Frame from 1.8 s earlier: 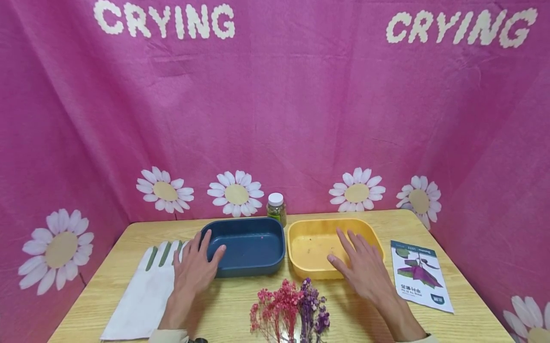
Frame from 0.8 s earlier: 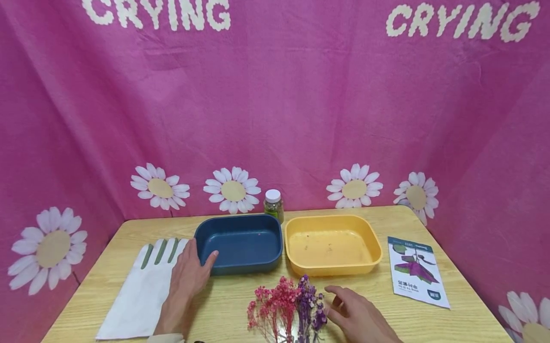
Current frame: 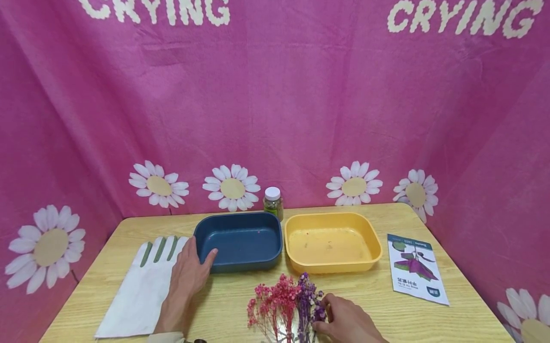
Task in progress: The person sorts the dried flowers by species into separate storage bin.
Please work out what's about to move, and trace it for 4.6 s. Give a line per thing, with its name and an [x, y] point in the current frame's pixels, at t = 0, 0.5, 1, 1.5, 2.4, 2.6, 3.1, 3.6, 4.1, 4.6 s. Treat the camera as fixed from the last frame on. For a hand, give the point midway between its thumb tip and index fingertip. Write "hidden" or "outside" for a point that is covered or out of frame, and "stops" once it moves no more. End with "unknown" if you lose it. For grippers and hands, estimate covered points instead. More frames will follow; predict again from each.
small purple dried flower sprig: hidden hidden hidden hidden [322, 289] [323, 287] [323, 283] [304, 239] [281, 226] [264, 228]
right hand: [319, 312] [324, 304] [336, 304] [326, 300] [321, 296] [321, 295] [322, 287] [304, 245] [282, 225] [266, 226]

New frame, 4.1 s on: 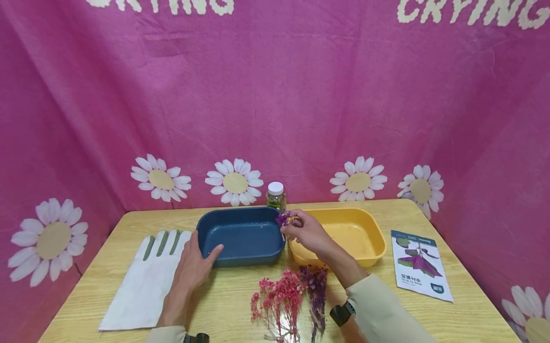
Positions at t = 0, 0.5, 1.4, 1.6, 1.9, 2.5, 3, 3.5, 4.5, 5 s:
small purple dried flower sprig: [284, 222] [267, 224] [246, 231] [247, 233] [245, 236] stops
right hand: [285, 221] [269, 222] [251, 230] [251, 233] [250, 232] [256, 223] [271, 233] [291, 248] [328, 277] [332, 297]

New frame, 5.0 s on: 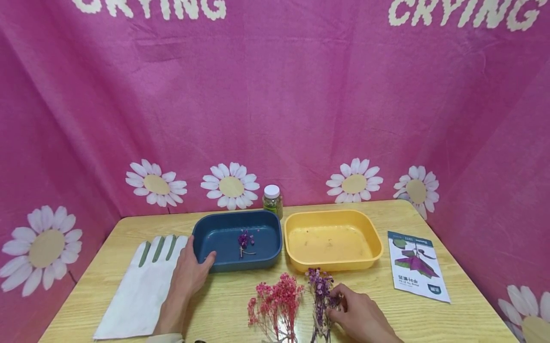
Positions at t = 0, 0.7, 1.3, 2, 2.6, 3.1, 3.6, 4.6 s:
branching purple dried flower sprig: hidden hidden [330, 287] [333, 294] [344, 285] [330, 265] [307, 239] [259, 218]
right hand: [329, 300] [341, 310] [344, 304] [344, 297] [341, 296] [327, 277] [308, 253] [262, 224]

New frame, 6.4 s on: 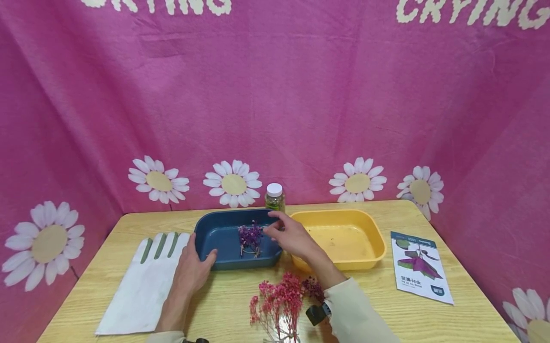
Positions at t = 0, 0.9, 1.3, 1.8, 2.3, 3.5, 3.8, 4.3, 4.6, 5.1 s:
long-stemmed purple dried flower sprig: [315, 289] [315, 289] [315, 289] [315, 289] [315, 289] [322, 278] [314, 268] [294, 236] [278, 221] [255, 213]
right hand: [269, 219] [296, 247] [309, 262] [323, 280] [330, 300] [325, 291] [316, 280] [296, 248] [280, 234] [259, 225]

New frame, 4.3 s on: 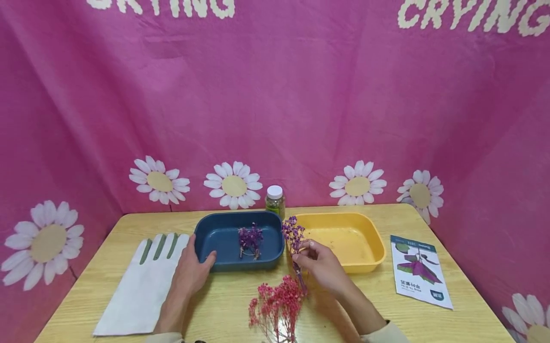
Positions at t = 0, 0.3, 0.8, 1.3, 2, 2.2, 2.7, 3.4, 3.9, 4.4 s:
long-stemmed purple dried flower sprig: [294, 238] [278, 223] [255, 214] [248, 219] [245, 227] stops
right hand: [296, 250] [280, 236] [259, 227] [250, 228] [251, 241] [252, 239] [259, 230] [292, 242] [326, 243] [358, 243]

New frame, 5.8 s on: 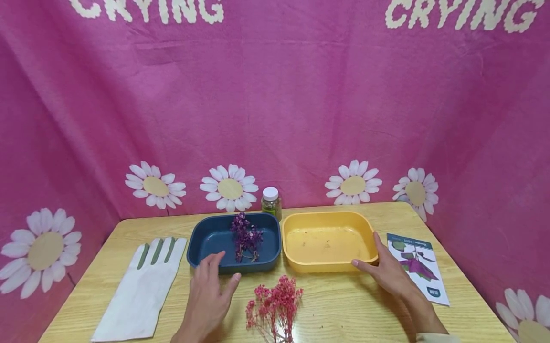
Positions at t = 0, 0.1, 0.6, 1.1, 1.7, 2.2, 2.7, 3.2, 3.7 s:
bunch of pink dried flowers: [275, 301] [275, 301] [275, 301] [279, 302] [279, 304] [281, 302] [289, 306] [292, 304] [293, 295]
left hand: [238, 257] [243, 263] [264, 300] [275, 317] [267, 326] [269, 330] [272, 324] [276, 323] [283, 313]

